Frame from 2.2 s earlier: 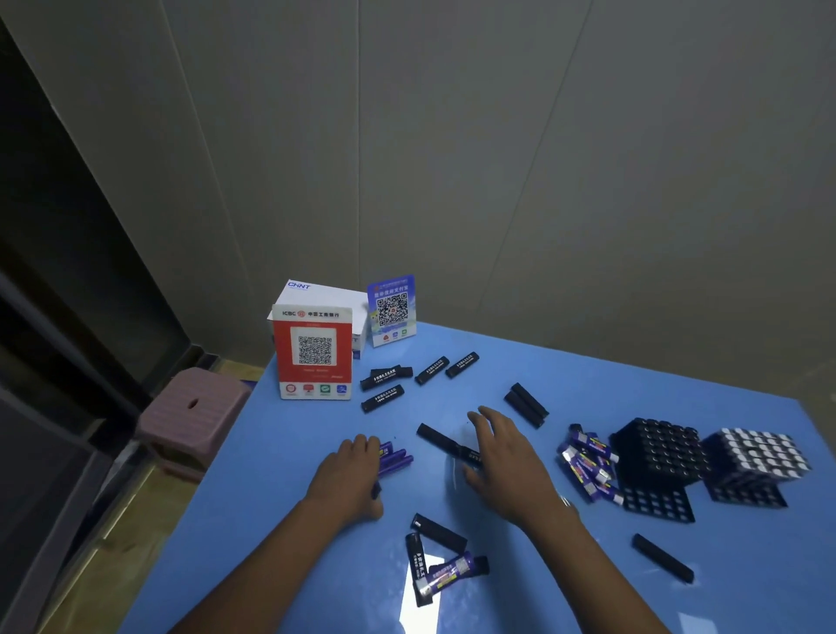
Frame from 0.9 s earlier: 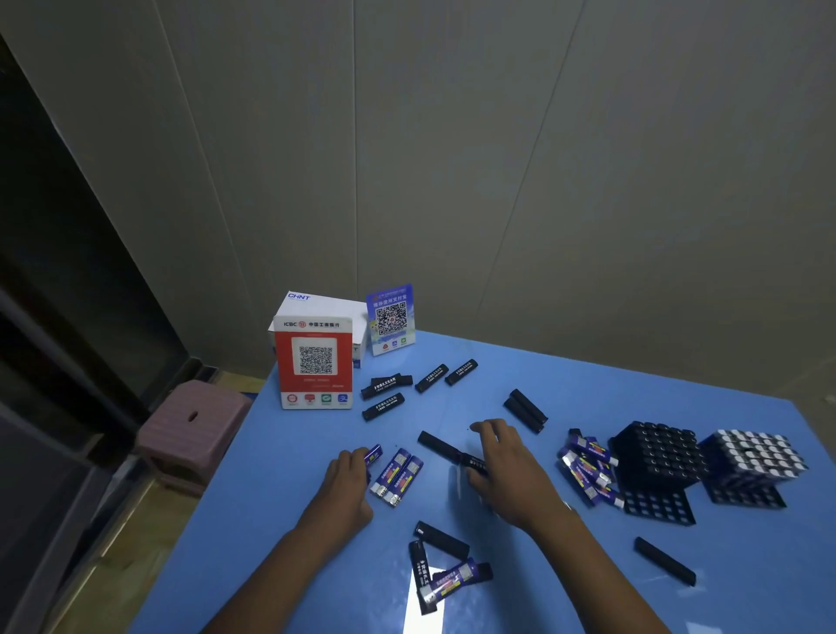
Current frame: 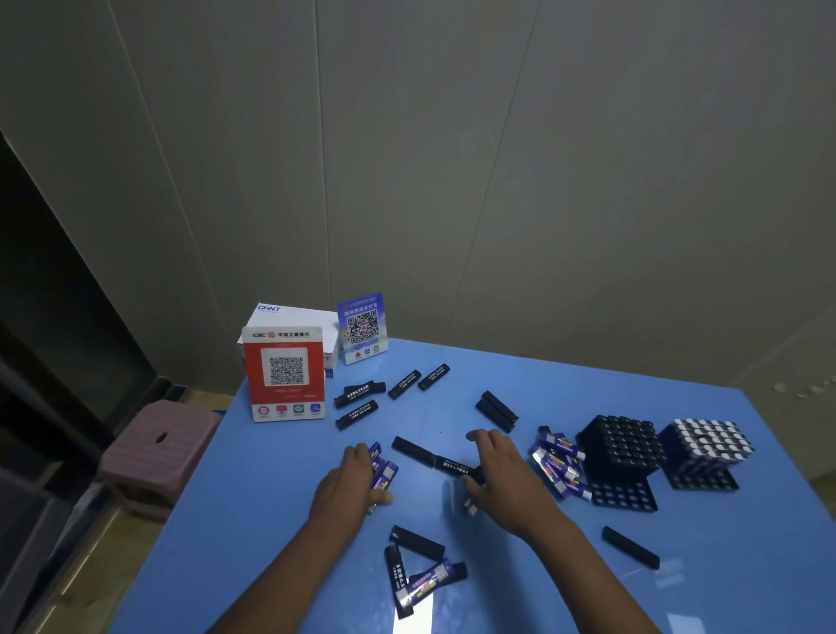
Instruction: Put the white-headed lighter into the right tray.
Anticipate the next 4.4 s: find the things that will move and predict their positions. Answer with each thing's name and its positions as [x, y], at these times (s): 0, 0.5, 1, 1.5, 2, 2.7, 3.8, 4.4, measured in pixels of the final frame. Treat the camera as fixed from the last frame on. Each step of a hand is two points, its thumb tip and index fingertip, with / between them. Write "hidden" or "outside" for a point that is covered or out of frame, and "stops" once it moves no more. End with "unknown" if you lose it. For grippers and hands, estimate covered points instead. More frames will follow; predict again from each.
purple white-headed lighter: [385, 478] [379, 476] [400, 461] [569, 507] [751, 596] [807, 525] [802, 486] [759, 461]
purple white-headed lighter: [376, 468] [372, 467] [394, 455] [555, 498] [725, 589] [697, 516] [738, 491] [714, 472]
left hand: [393, 494]/[366, 461] [366, 489]/[356, 469] [401, 480]/[388, 474] [581, 531]/[567, 520] [786, 629]/[738, 580] [749, 547]/[706, 513] [769, 505]/[751, 496] [743, 483]/[725, 475]
right hand: [466, 470]/[466, 434] [468, 462]/[479, 414] [494, 471]/[501, 434] [615, 509]/[613, 474] [762, 600]/[762, 570] [822, 537]/[814, 516] [799, 476]/[821, 486] [760, 459]/[776, 464]

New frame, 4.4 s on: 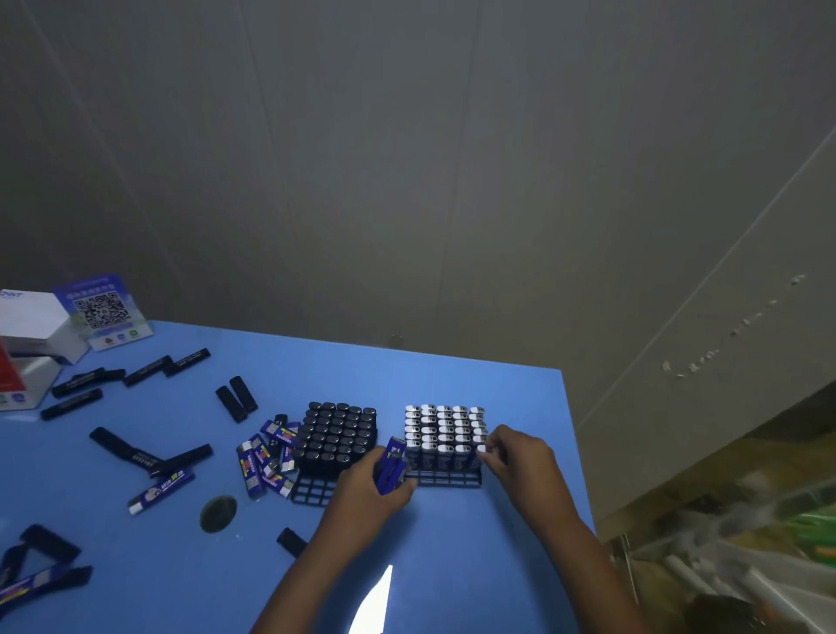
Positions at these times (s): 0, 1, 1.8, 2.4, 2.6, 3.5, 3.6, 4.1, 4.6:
purple white-headed lighter: [392, 467] [395, 471] [411, 493] [445, 438] [437, 448] [414, 464] stops
purple white-headed lighter: hidden hidden [401, 522] [369, 489] [367, 486] [350, 488] [350, 487] [362, 483] [375, 500]
left hand: [415, 481]/[404, 471] [421, 490]/[410, 479] [427, 534]/[416, 508] [391, 500]/[390, 482] [390, 497]/[388, 478] [372, 496]/[369, 480] [372, 496]/[368, 479] [390, 492]/[382, 473] [407, 513]/[390, 493]
right hand: [483, 451]/[495, 457] [477, 447]/[476, 448] [425, 479]/[415, 473] [451, 460]/[450, 396] [443, 457]/[438, 416] [420, 464]/[421, 465] [421, 463]/[421, 464] [430, 456]/[427, 455] [399, 483]/[401, 485]

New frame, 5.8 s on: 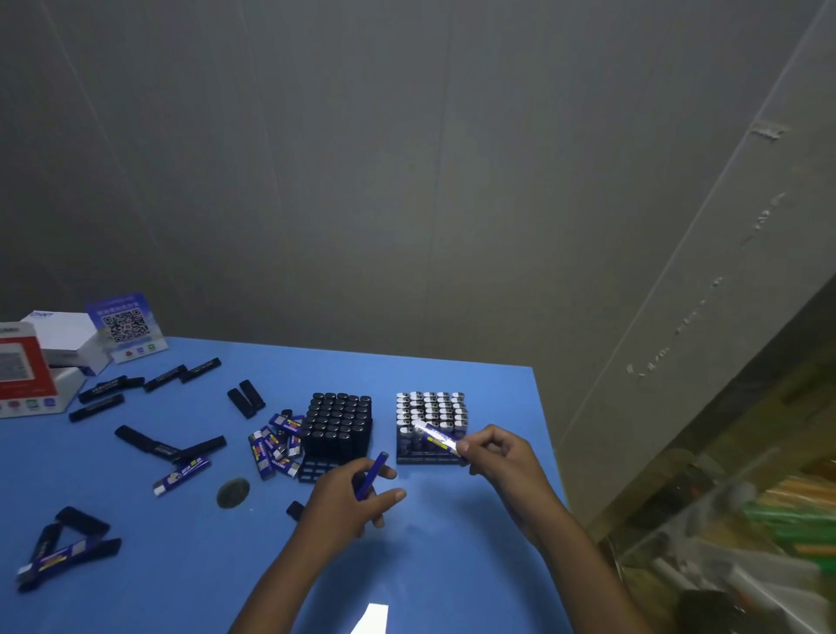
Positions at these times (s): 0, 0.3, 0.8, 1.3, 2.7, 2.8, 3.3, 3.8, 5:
purple white-headed lighter: [438, 438] [443, 453] [425, 465] [428, 455] [414, 434] [413, 432] [414, 433] hidden [416, 433]
purple white-headed lighter: [372, 476] [369, 480] [360, 487] [352, 482] [364, 444] [366, 443] [368, 443] [392, 444] [439, 425]
left hand: [403, 491]/[392, 477] [397, 491]/[389, 480] [387, 497]/[380, 486] [380, 489]/[373, 479] [386, 450]/[382, 442] [387, 448]/[383, 440] [389, 449]/[385, 441] [418, 455]/[411, 443] [384, 449]/[396, 439]
right hand: [457, 448]/[463, 452] [450, 471]/[451, 413] [433, 462]/[441, 441] [433, 448]/[431, 445] [431, 440]/[422, 435] [429, 437]/[423, 434] [425, 434]/[421, 434] [401, 436]/[399, 419] [446, 430]/[439, 401]

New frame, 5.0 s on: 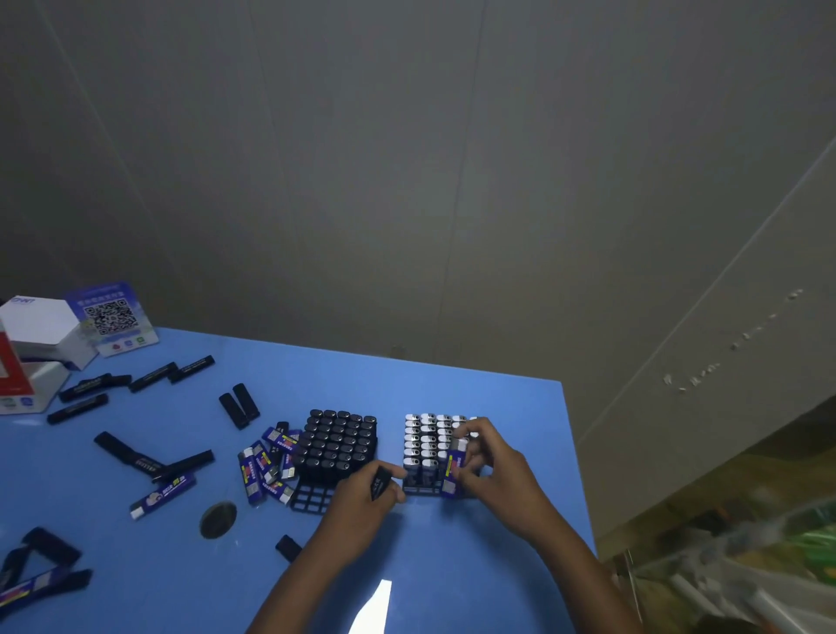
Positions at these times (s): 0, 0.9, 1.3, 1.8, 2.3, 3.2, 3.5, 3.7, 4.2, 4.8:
purple white-headed lighter: [455, 468] [443, 471] [442, 469] [426, 480] hidden hidden hidden hidden hidden hidden
black lighter: [380, 482] [375, 490] [373, 495] [369, 523] [321, 525] [327, 482] [334, 482] [340, 490] [363, 485] [363, 473]
left hand: [388, 489]/[403, 479] [384, 493]/[400, 483] [390, 497]/[399, 487] [402, 519]/[402, 490] [346, 550]/[330, 500] [249, 479]/[251, 431] [262, 476]/[259, 422] [269, 478]/[264, 426] [277, 465]/[272, 422] [285, 481]/[269, 424]
right hand: [462, 473]/[455, 440] [462, 473]/[453, 472] [455, 470]/[455, 475] [430, 474]/[427, 471] [336, 513]/[337, 504] [330, 507]/[334, 440] [340, 491]/[336, 454] [348, 496]/[340, 448] [369, 481]/[353, 458] [377, 477]/[359, 466]

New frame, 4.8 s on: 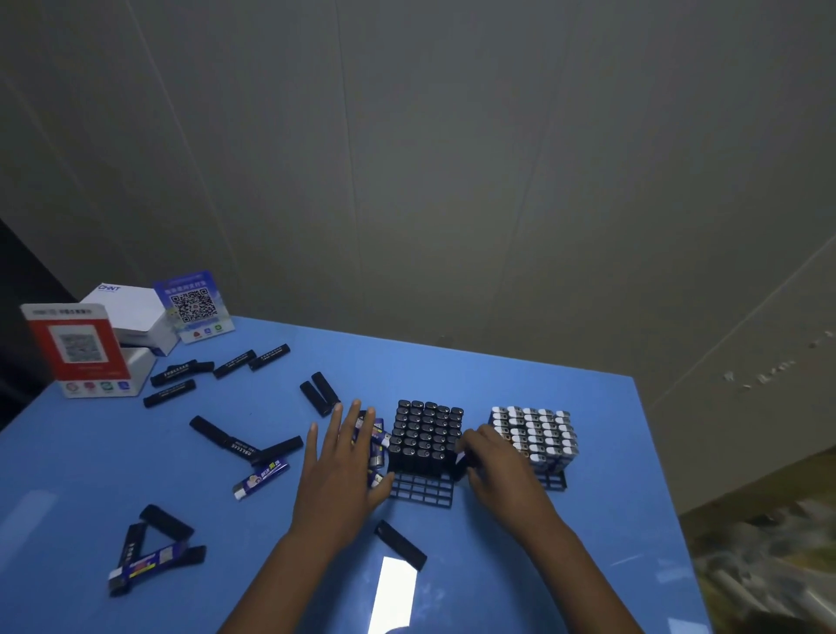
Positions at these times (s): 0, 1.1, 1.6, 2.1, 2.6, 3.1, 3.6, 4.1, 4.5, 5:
black lighter: [462, 464] [446, 454] hidden hidden hidden hidden hidden hidden hidden hidden
purple white-headed lighter: hidden hidden [363, 427] [363, 427] [370, 408] [358, 425] [354, 419] [349, 429] [328, 419] [327, 422]
left hand: [390, 469]/[366, 413] [368, 484]/[341, 427] [357, 481]/[329, 427] [392, 456]/[357, 398] [391, 418]/[390, 396] [358, 462]/[376, 413] [349, 454]/[360, 402] [330, 455]/[349, 433] [324, 432]/[326, 421] [366, 439]/[349, 408]
right hand: [476, 468]/[458, 457] [444, 469]/[443, 451] [404, 422]/[422, 390] [419, 420]/[434, 397] [426, 405]/[441, 383] [429, 407]/[442, 383] [421, 418]/[445, 382] [429, 438]/[444, 407] [426, 438]/[439, 411] [408, 428]/[414, 406]

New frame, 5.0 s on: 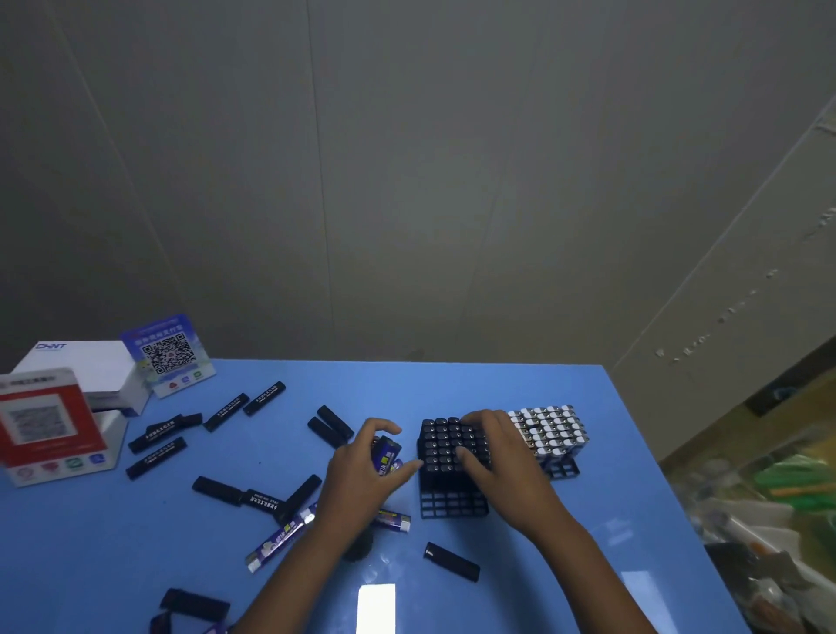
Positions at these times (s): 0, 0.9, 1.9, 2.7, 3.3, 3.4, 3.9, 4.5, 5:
purple white-headed lighter: [385, 455] [573, 530] [611, 461] [588, 460] [587, 458] [587, 457] [586, 461] hidden hidden
black lighter: [376, 450] [544, 522] [520, 498] [550, 504] [546, 508] [546, 510] [549, 515] [449, 548] [380, 580]
left hand: [423, 464]/[397, 437] [609, 546]/[555, 510] [545, 501]/[534, 486] [559, 501]/[558, 483] [556, 504]/[553, 484] [556, 506]/[554, 486] [562, 513]/[551, 491] [464, 551]/[453, 518] [399, 585]/[384, 546]
right hand: [460, 446]/[461, 424] [565, 509]/[558, 498] [610, 464]/[615, 433] [587, 460]/[597, 454] [587, 462]/[601, 459] [588, 462]/[600, 460] [581, 460]/[581, 452] [485, 495]/[485, 487] [401, 551]/[390, 549]

